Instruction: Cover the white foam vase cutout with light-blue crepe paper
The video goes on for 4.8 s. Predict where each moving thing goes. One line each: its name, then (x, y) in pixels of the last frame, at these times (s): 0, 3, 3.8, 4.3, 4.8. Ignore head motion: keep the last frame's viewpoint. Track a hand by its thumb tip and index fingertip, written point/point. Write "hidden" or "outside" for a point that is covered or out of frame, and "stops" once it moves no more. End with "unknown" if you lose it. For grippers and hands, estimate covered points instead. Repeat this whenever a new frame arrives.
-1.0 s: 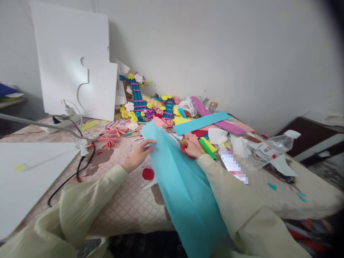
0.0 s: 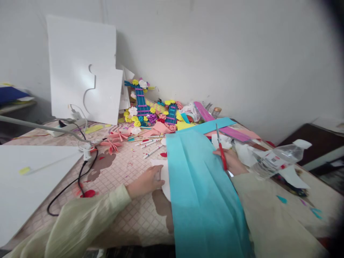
light-blue crepe paper sheet: (203, 192) (160, 193) (162, 182) (160, 181) (161, 186)
red and yellow scissors: (221, 150) (186, 156) stops
white foam vase cutout: (184, 179) (162, 188) stops
left hand: (162, 180)/(164, 166) (139, 174)/(141, 171) (134, 176)/(138, 156) (132, 164)/(133, 159) (166, 161)/(163, 148)
right hand: (212, 153)/(216, 152) (183, 157)/(185, 156) (185, 157)/(187, 157) stops

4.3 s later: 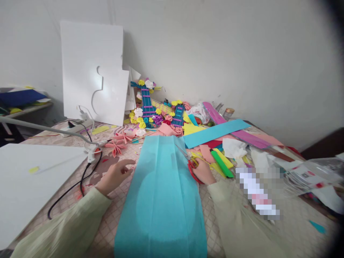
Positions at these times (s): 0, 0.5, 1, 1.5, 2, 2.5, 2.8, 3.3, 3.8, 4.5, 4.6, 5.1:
red and yellow scissors: (191, 163) (193, 163) (193, 162) (195, 168) (182, 185) (184, 189) (184, 193) (182, 192) (188, 190) (219, 185) stops
left hand: (134, 170)/(136, 164) (171, 168)/(168, 153) (167, 163)/(165, 151) (167, 166)/(165, 152) unknown
right hand: (189, 165)/(193, 166) (190, 165)/(193, 167) (191, 165)/(194, 167) (191, 168)/(193, 166) (180, 196)/(184, 183) (183, 201)/(185, 185) (182, 204)/(183, 188) (183, 201)/(183, 189) (186, 201)/(189, 187) unknown

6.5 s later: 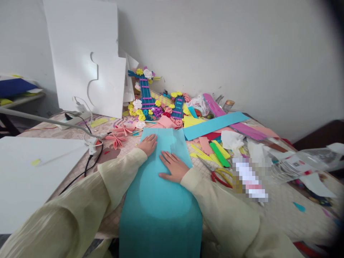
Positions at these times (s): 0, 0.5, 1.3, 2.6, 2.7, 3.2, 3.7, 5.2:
left hand: (157, 143)/(158, 137) (156, 149)/(159, 142) (155, 149)/(159, 141) (155, 146)/(158, 138) (152, 145)/(156, 138) (130, 194)/(139, 180) (144, 205)/(151, 184) (97, 145)/(88, 152)

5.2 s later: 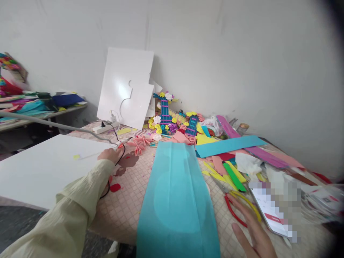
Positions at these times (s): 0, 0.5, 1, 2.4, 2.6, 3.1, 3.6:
white hot glue gun: (118, 148) (127, 155) (144, 169) outside outside outside outside
right hand: (234, 225)/(232, 201) (217, 226)/(212, 206) outside/(160, 248) outside outside outside outside

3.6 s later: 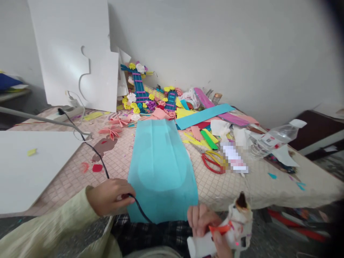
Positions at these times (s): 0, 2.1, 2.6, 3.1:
white hot glue gun: (232, 231) hidden (226, 209) (223, 206)
left hand: (134, 198)/(135, 200) (162, 145)/(165, 135) (155, 157)/(164, 145) (155, 158)/(163, 144)

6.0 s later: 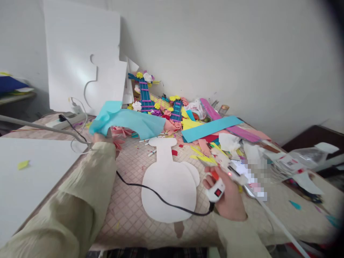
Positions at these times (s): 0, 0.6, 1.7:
white hot glue gun: (222, 171) (179, 147) (171, 143)
right hand: (214, 168)/(212, 171) (176, 154)/(177, 159) (168, 149)/(169, 154)

